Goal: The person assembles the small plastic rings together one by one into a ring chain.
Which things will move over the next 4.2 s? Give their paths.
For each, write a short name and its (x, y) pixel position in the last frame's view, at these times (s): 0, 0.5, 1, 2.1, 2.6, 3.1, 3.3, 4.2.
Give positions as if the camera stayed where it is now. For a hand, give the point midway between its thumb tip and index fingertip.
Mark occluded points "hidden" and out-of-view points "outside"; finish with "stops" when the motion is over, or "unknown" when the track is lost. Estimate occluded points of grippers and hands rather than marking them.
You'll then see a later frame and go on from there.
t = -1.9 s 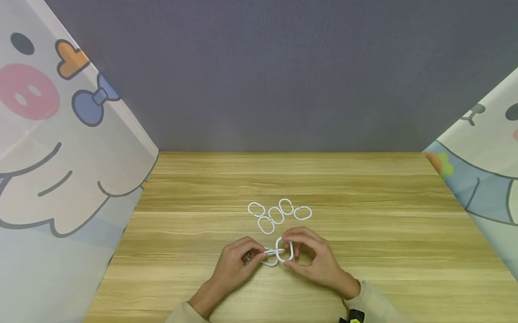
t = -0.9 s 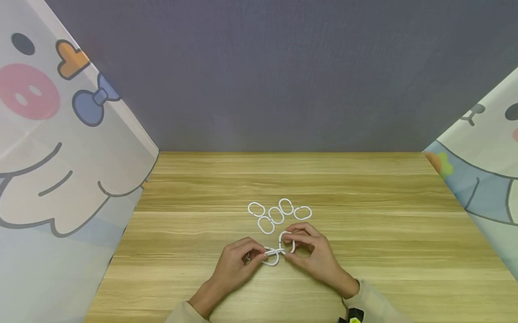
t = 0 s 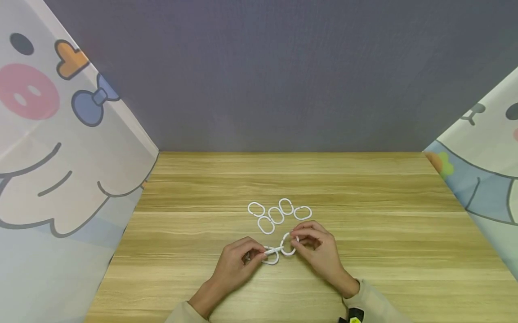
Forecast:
white plastic ring: (289, 244) (289, 248) (289, 244) (286, 244) (282, 245) (277, 249) stops
right hand: (292, 244) (291, 247) (294, 244) (294, 245) (293, 247) (287, 254) stops

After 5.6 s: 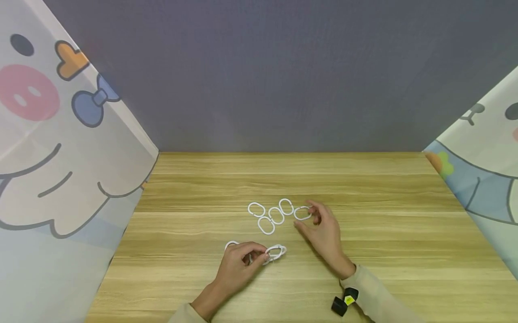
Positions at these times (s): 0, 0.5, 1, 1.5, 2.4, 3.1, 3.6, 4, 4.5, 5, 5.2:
white plastic ring: (302, 213) (302, 213) (303, 214) (306, 217) (305, 219) (299, 232) (291, 243) (287, 247) stops
right hand: (302, 216) (303, 211) (304, 210) (310, 211) (313, 216) (308, 229) (300, 240) (295, 244) (292, 245) stops

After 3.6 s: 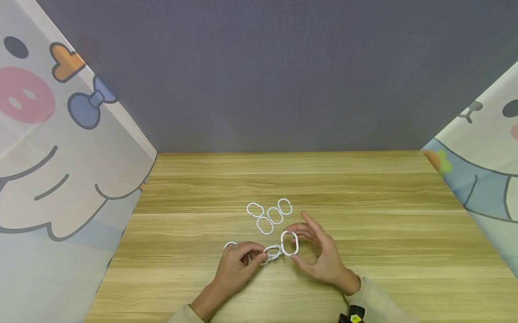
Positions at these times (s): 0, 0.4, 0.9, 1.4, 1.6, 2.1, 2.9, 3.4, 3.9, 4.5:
right hand: (299, 240) (293, 244) (291, 245) (289, 246) (289, 247) (287, 249) (287, 248) (293, 241) stops

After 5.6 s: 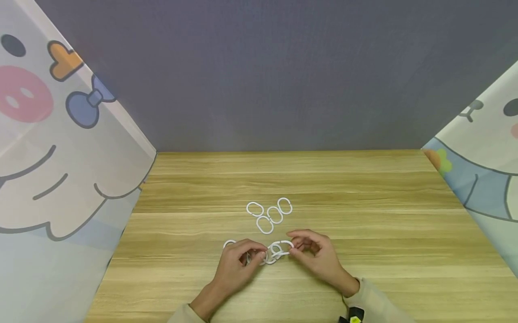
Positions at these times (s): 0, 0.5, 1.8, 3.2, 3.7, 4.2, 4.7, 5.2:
white plastic ring: (285, 205) (285, 205) (285, 205) (285, 205) (287, 207) (290, 209) stops
right hand: (290, 249) (284, 255) (291, 243) (290, 218) (293, 219) (292, 223) (293, 226) (297, 220)

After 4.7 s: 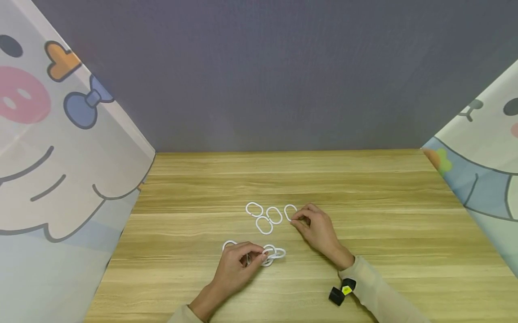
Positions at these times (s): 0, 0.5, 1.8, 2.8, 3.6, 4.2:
white plastic ring: (291, 214) (291, 212) (304, 206) (300, 208) (297, 224) (292, 235)
right hand: (292, 226) (296, 220) (304, 211) (303, 211) (300, 229) (295, 242)

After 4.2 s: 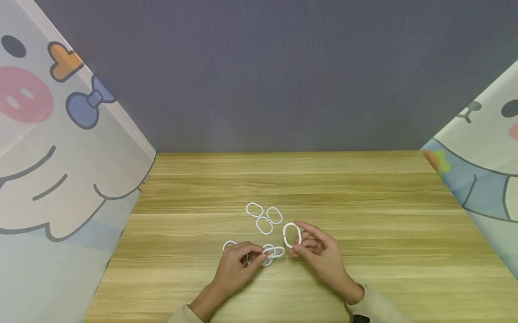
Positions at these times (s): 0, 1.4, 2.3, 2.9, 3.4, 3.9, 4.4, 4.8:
white plastic ring: (292, 235) (284, 249) (288, 244) (289, 248) (290, 250) (292, 246) stops
right hand: (295, 242) (286, 254) (290, 249) (294, 252) (291, 248) (297, 247) stops

